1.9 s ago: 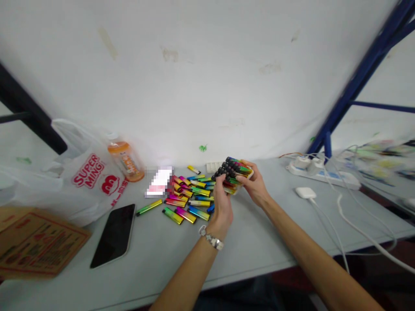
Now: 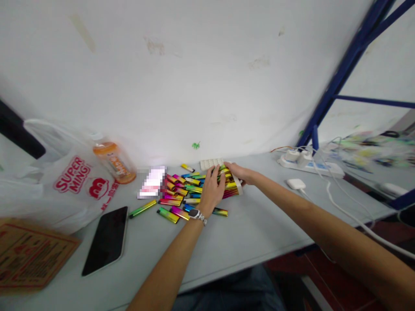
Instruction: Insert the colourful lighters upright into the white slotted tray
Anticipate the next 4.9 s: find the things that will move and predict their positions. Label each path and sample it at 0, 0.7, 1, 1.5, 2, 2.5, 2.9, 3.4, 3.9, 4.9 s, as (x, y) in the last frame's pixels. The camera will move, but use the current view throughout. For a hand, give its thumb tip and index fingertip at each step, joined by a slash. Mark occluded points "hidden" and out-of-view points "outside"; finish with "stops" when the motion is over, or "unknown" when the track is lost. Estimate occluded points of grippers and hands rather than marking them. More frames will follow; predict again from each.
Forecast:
white slotted tray: (237, 181) (235, 173) (238, 172) (235, 170) (231, 164) (211, 159) (193, 161) (190, 162) (176, 170) (174, 169)
bunch of colourful lighters: (228, 181) (228, 182) (230, 184) (229, 189) (231, 191) (204, 195) (204, 195) (204, 195) (204, 195) (200, 203)
left hand: (225, 174)/(223, 166) (221, 175)/(220, 168) (223, 178)/(223, 173) (224, 179)/(224, 176) (222, 178)/(223, 177) (195, 166)/(202, 164) (185, 172)/(188, 167) (182, 175)/(186, 175) (172, 182)/(176, 182) (180, 212)/(171, 199)
right hand: (222, 162)/(224, 169) (221, 161)/(227, 163) (224, 159)/(231, 160) (221, 153)/(231, 153) (226, 147)/(226, 152) (219, 156)/(218, 145) (202, 159)/(202, 148) (197, 160)/(197, 151) (180, 170)/(180, 166) (164, 192)/(169, 185)

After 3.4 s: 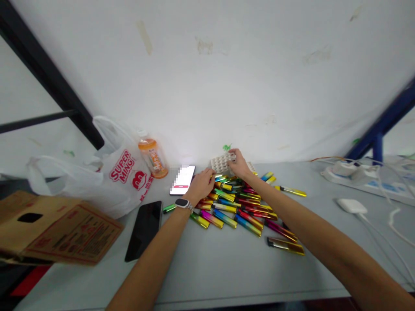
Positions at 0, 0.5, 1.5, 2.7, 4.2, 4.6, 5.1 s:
white slotted tray: (222, 163) (210, 171) stops
white slotted tray: (250, 167) (250, 167) (250, 167) (238, 165) (233, 165) (231, 169) (231, 169)
left hand: (214, 176)/(217, 176) (205, 183)/(208, 183) (214, 216)/(204, 200) (223, 178)/(219, 170) (222, 177)/(217, 175) (238, 183)/(236, 179) (217, 176)/(223, 174)
right hand: (229, 162)/(229, 152) (213, 171)/(212, 167) (197, 191)/(201, 185) (229, 172)/(228, 173) (227, 176)/(223, 171) (241, 174)/(239, 174) (233, 179)/(234, 178)

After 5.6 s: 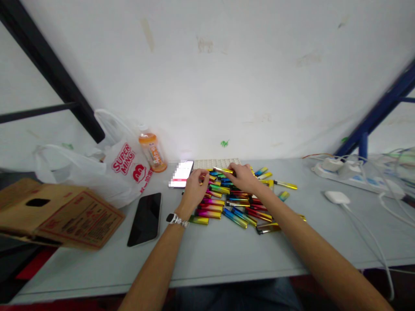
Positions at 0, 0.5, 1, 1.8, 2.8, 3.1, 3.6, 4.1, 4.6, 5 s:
pink and gold lighter: (223, 170) (221, 176) (223, 181) (224, 183) (232, 182) (230, 171) (198, 156) stops
left hand: (210, 175)/(210, 174) (228, 179)/(226, 177) (223, 183)/(227, 182) (226, 184)/(229, 186) (224, 184)/(228, 184) (215, 182)/(218, 184) (213, 185)/(215, 188) (212, 184)/(214, 188) (212, 185)/(214, 188) (206, 183)/(210, 184)
right hand: (225, 173)/(228, 175) (225, 186)/(228, 189) (228, 181)/(233, 193) (231, 181)/(235, 192) (230, 177)/(230, 180) (226, 169)/(226, 169) (199, 153)/(200, 153) (195, 152)/(193, 153) (195, 157)/(194, 149) (209, 173)/(208, 170)

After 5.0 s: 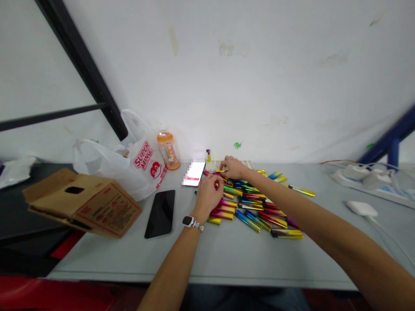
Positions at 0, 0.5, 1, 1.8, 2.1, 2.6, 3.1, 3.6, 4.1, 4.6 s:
pink and gold lighter: (221, 170) (227, 161) (239, 175) (249, 182) (253, 184) (250, 181) (248, 178) (251, 178) (247, 174) (215, 155)
left hand: (220, 182)/(224, 184) (219, 180)/(223, 182) (234, 179)/(236, 176) (235, 183)/(238, 183) (236, 183)/(239, 183) (234, 182)/(237, 182) (230, 181)/(233, 180) (229, 180)/(232, 181) (225, 179)/(229, 179) (223, 181)/(227, 182)
right hand: (222, 173)/(221, 170) (228, 158)/(230, 158) (240, 187)/(240, 180) unknown

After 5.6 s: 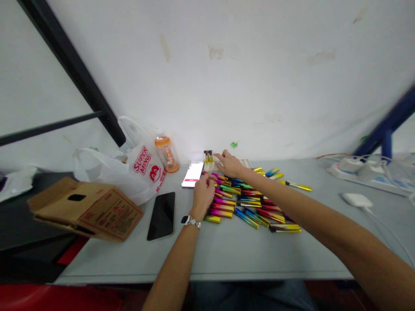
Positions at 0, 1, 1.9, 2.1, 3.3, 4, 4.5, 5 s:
pink and gold lighter: hidden (212, 177) (228, 175) (225, 179) (234, 179) (228, 182) stops
left hand: (210, 181)/(216, 180) (196, 181)/(204, 177) (222, 174)/(221, 171) (233, 177)/(233, 181) (237, 178)/(236, 186) (234, 181)/(227, 193) stops
right hand: (216, 164)/(215, 156) (217, 187)/(217, 183) (228, 183)/(235, 187) (231, 189)/(233, 190) (237, 183)/(230, 180) (247, 180)/(245, 189) (246, 181)/(245, 191) (242, 184)/(240, 186)

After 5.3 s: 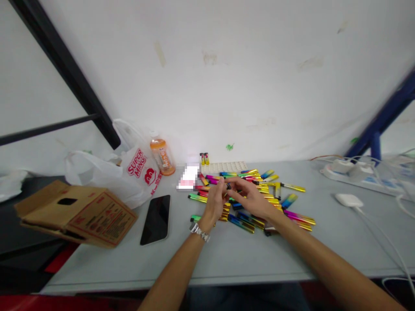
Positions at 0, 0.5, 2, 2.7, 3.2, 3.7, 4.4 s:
pink and gold lighter: (227, 187) (216, 159) (211, 159) stops
red and gold lighter: hidden hidden hidden hidden (264, 180) (264, 180) (236, 179)
left hand: (222, 178)/(225, 196) (195, 174)/(207, 177) (194, 173)/(205, 180) (222, 180)/(225, 186) (238, 186)/(239, 190) (255, 183)/(256, 184) (232, 166)/(243, 179)
right hand: (228, 192)/(223, 182) (212, 156)/(216, 157) (214, 159)/(211, 154) (245, 185)/(245, 183) (267, 185)/(258, 182) (270, 185)/(264, 182) (241, 179)/(236, 172)

